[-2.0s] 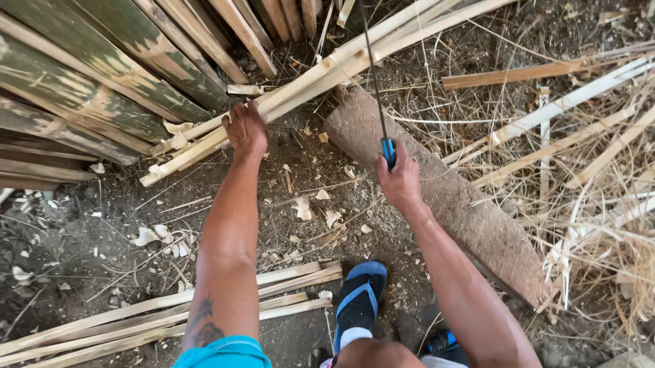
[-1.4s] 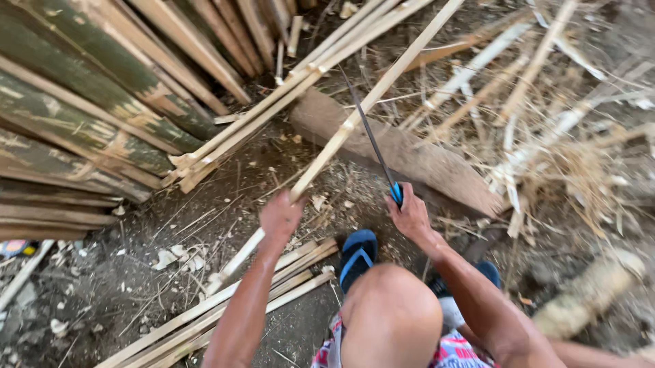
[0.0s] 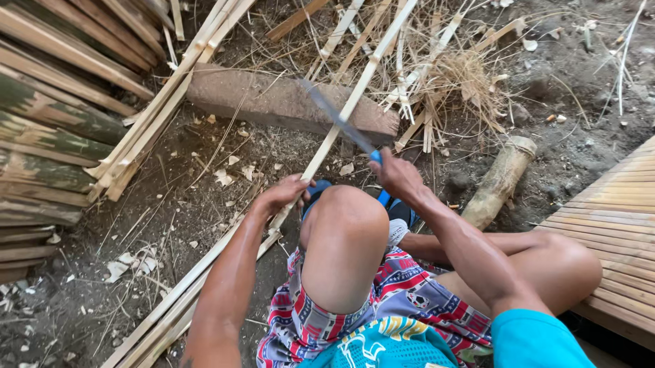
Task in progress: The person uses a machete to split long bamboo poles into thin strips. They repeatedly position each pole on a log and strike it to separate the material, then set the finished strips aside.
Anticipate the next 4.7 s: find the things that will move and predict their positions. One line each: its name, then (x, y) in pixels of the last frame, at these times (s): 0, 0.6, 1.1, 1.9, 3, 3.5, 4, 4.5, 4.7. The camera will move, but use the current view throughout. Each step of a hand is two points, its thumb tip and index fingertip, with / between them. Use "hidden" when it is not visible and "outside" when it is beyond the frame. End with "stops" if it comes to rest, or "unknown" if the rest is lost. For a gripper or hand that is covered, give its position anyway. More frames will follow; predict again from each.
machete with blue handle: (343, 123) (348, 104) (290, 167) (288, 176) (349, 98) (366, 98) (358, 100) (312, 163) (348, 102)
long bamboo slat: (322, 151) (310, 164) (308, 160) (302, 178) (286, 179) (294, 171) (295, 171) (292, 179) (290, 173)
thin pale bamboo peeling: hidden hidden hidden hidden (311, 137) (326, 130) (327, 130) (326, 131) (332, 122)
left hand: (308, 180)/(313, 187) (286, 203)/(288, 215) (290, 185)/(293, 196) (276, 205)/(269, 203) (276, 207)/(258, 202) (279, 201)/(261, 196) (290, 183)/(279, 179) (277, 199)/(268, 195) (270, 202)/(262, 204)
right hand: (372, 168)/(385, 165) (372, 141)/(388, 145) (355, 163)/(366, 160) (342, 174)/(358, 167) (369, 135)/(385, 138) (393, 139)/(409, 141) (380, 142)/(394, 143) (363, 165)/(378, 161) (368, 146)/(385, 146)

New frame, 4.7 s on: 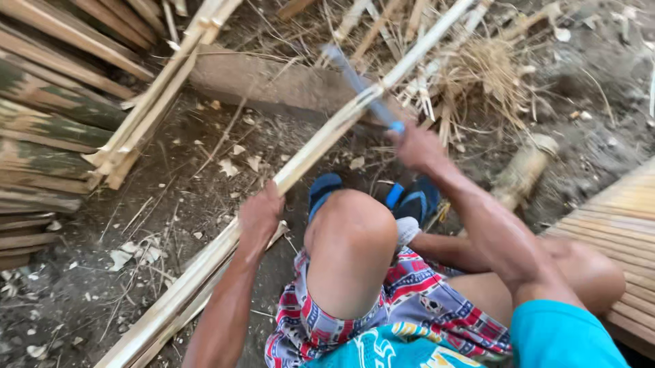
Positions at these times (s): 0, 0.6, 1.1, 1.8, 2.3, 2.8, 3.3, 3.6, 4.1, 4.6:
machete with blue handle: (366, 92) (384, 87) (382, 84) (382, 62) (353, 62) (366, 85) (385, 68) (379, 52) (372, 36) (384, 45)
long bamboo slat: (302, 164) (323, 155) (303, 163) (200, 176) (194, 181) (322, 39) outside outside outside outside
thin pale bamboo peeling: (348, 112) (349, 117) (335, 117) (326, 95) (308, 89) outside outside outside outside outside
left hand: (281, 193)/(273, 195) (327, 168)/(309, 138) (292, 185)/(282, 180) (242, 186)/(228, 178) (256, 134)/(213, 81) outside outside outside outside outside
right hand: (385, 139)/(403, 140) (411, 132)/(428, 132) (402, 130)/(420, 131) (395, 119)/(412, 117) (374, 135)/(388, 124) (381, 138)/(390, 122) (400, 121)/(411, 100) (394, 124)/(400, 114) (399, 117)/(404, 108) (397, 115)/(404, 107)

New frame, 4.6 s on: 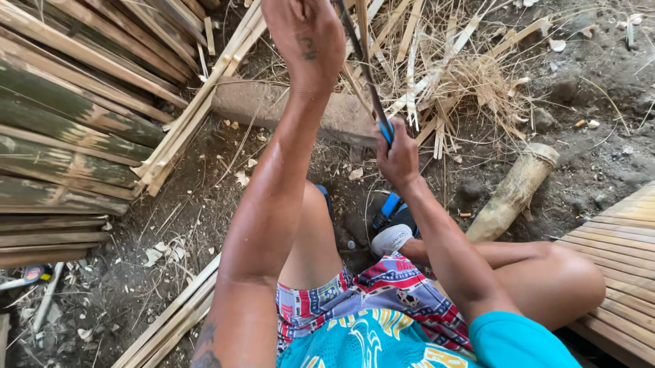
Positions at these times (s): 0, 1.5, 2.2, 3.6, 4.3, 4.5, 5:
machete with blue handle: (365, 74) (359, 112) (406, 94) (445, 104) (413, 104) (422, 104) (424, 101)
long bamboo slat: (322, 36) (274, 156) (274, 156) (324, 108) (313, 110) stops
thin pale bamboo peeling: (361, 26) (294, 120) (321, 134) (379, 52) (382, 45) (388, 38) (424, 26)
left hand: outside/(309, 11) (272, 166)/(264, 152) (305, 144)/(312, 131) (325, 133)/(320, 120) (366, 119)/(364, 116) (371, 113)/(371, 109) (377, 125)/(375, 114)
right hand: (379, 133)/(388, 127) (373, 164)/(377, 168) (396, 150)/(396, 154) (408, 152)/(414, 154) (397, 163)/(404, 164) (404, 163)/(411, 164) (409, 162)/(421, 154)

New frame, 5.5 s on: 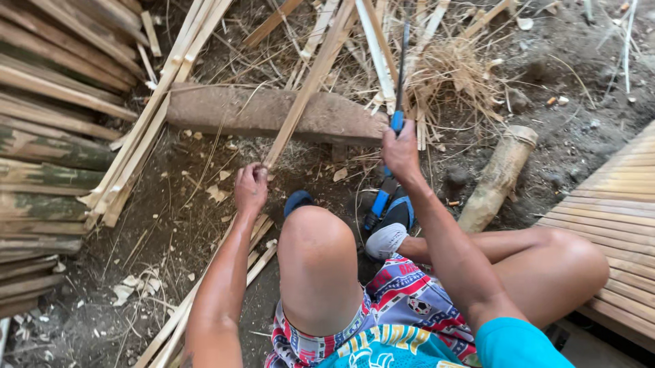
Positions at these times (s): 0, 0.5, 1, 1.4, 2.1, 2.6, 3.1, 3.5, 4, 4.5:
machete with blue handle: (401, 80) (358, 94) (350, 91) (285, 148) (286, 163) (400, 73) (289, 157) (346, 94) (417, 64) (286, 156)
long bamboo slat: (274, 155) (288, 175) (286, 191) (302, 156) (297, 165) (258, 206) (299, 166) (284, 188) (261, 204) (290, 169)
left hand: (264, 169)/(260, 164) (277, 194)/(274, 198) (279, 205)/(278, 208) (289, 177)/(288, 184) (290, 180)/(286, 184) (256, 213)/(253, 216) (296, 178)/(296, 189) (279, 198)/(280, 207) (256, 224)/(248, 224) (287, 185)/(279, 189)
right hand: (384, 131)/(391, 129) (380, 153)/(393, 147) (367, 142)/(386, 141) (333, 186)/(350, 181) (341, 172)/(360, 166) (405, 114)/(420, 121) (339, 189)/(358, 182) (370, 138)/(389, 135) (418, 108)/(432, 114) (341, 190)/(359, 183)

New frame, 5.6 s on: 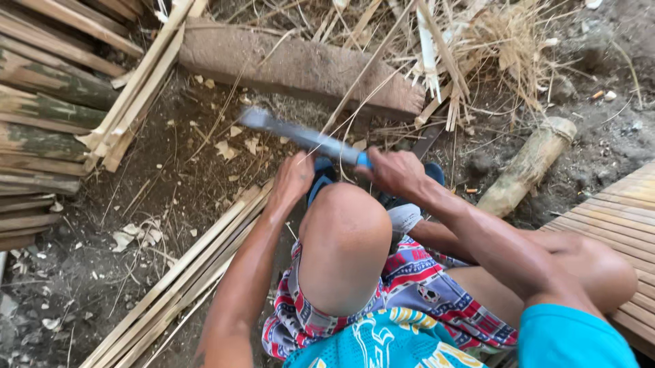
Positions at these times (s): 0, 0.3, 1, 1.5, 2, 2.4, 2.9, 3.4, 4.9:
machete with blue handle: (307, 137) (397, 59) (400, 54) (453, 47) (459, 47) (382, 99) (391, 86) (383, 120) (427, 67)
long bamboo slat: (315, 146) (296, 169) (292, 167) (280, 177) (262, 193) (254, 209) (225, 221) (251, 96) (305, 166)
left hand: (308, 156)/(307, 164) (292, 175)/(288, 175) (301, 162)/(300, 156) (286, 177)/(286, 170) (278, 189)/(279, 174) (290, 170)/(300, 168) (293, 162)/(282, 142) (258, 115)/(273, 106) (281, 197)/(280, 199)
right hand: (368, 166)/(384, 159) (421, 104)/(438, 108) (419, 112)/(438, 113) (444, 101)/(459, 114) (454, 99)/(466, 113) (402, 134)/(411, 129) (406, 127)/(412, 130) (397, 152)/(404, 152) (434, 128)/(444, 135)

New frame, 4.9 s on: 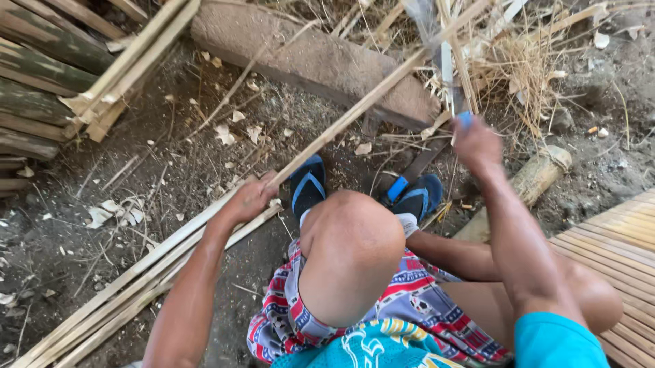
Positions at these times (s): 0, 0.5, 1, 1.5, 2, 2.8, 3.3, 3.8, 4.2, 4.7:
machete with blue handle: (440, 66) (362, 111) (403, 84) (406, 91) (454, 81) (356, 128) (414, 85) (420, 69) (399, 79) (347, 131)
long bamboo slat: (307, 153) (325, 146) (326, 138) (320, 145) (306, 153) (319, 150) (353, 133) (324, 148) (345, 134) (316, 150)
left hand: (281, 183)/(279, 185) (301, 169)/(295, 170) (312, 158)/(298, 149) (301, 163)/(290, 163) (283, 174)/(281, 170) (300, 170)/(303, 170) (365, 130)/(358, 125) (298, 180)/(294, 181) (341, 142)/(348, 146) (306, 165)/(304, 170)
right hand: (440, 128)/(448, 136) (390, 164)/(404, 166) (424, 141)/(440, 145) (421, 145)/(436, 147) (459, 140)/(471, 149) (414, 156)/(431, 156) (424, 135)/(434, 139) (434, 123)/(447, 125) (414, 138)/(426, 141) (406, 157)/(420, 157)

